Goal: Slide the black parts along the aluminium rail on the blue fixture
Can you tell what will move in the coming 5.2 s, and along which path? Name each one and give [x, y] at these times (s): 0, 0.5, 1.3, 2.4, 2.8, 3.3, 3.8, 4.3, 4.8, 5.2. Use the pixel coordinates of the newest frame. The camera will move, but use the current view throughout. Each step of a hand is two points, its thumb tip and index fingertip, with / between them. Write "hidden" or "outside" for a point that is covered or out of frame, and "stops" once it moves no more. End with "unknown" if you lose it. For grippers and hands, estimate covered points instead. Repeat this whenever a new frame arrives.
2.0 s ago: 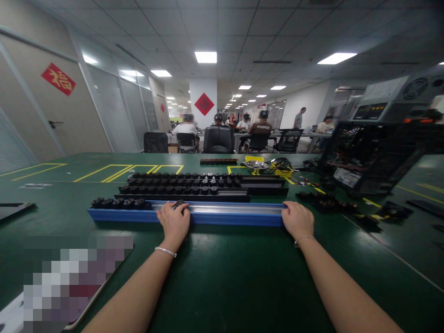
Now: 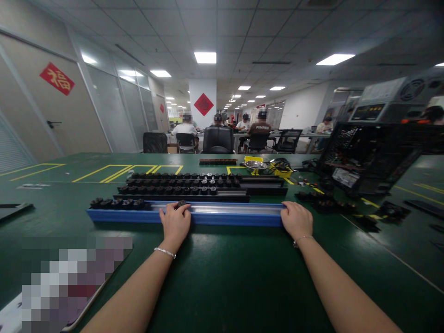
small black plastic part: [182, 203] [183, 204] [185, 204] [188, 204] [188, 204] [189, 204] stops
left hand: [186, 210]/[189, 206] [187, 210]/[190, 206] [190, 210]/[192, 206] [192, 211]/[195, 206] stops

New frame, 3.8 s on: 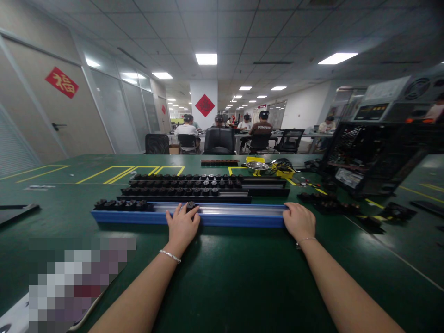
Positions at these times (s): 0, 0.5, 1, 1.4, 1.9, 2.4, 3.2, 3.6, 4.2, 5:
small black plastic part: [191, 205] [193, 205] [194, 205] [194, 205] [195, 205] [195, 205] [197, 206] stops

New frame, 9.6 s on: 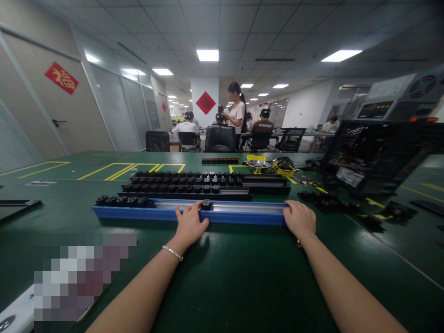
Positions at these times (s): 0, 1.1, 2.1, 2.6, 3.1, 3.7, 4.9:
small black plastic part: [207, 203] [211, 204] [212, 205] [213, 204] [214, 204] [216, 205] [218, 205]
left hand: [205, 218]/[202, 202] [207, 219]/[206, 207] [206, 219]/[207, 207] [206, 220]/[209, 207] [207, 220]/[209, 206] [207, 220]/[211, 207] [210, 223]/[214, 209]

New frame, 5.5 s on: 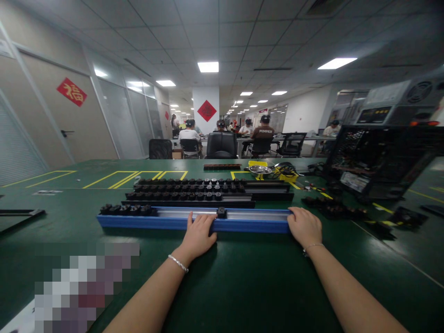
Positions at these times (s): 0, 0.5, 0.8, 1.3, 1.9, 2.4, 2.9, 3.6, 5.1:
left hand: [214, 232]/[217, 217] [214, 232]/[218, 217] [215, 232]/[219, 217] [216, 232]/[219, 217] [216, 232]/[220, 216] [217, 232]/[220, 216] [225, 229]/[223, 216] [226, 230]/[224, 215] [227, 232]/[228, 215]
right hand: [293, 215]/[289, 210] [293, 215]/[288, 209] [292, 214]/[288, 209] [293, 215]/[288, 210] [293, 215]/[288, 209] [293, 215]/[288, 210] [292, 215]/[288, 209] [292, 214]/[288, 209] [245, 230]/[235, 218]

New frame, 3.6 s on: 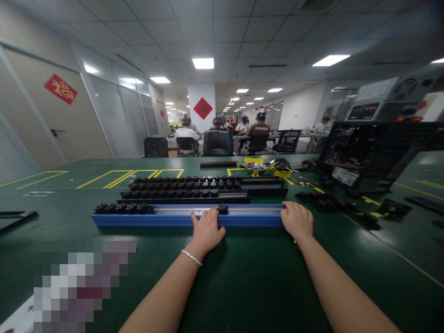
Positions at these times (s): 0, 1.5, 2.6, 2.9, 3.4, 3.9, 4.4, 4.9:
small black plastic part: [223, 208] [226, 209] [227, 209] [228, 209] [229, 209] stops
right hand: [286, 208]/[282, 204] [241, 225]/[231, 214] [241, 225]/[232, 214] [242, 225]/[232, 214] [243, 224]/[233, 214] stops

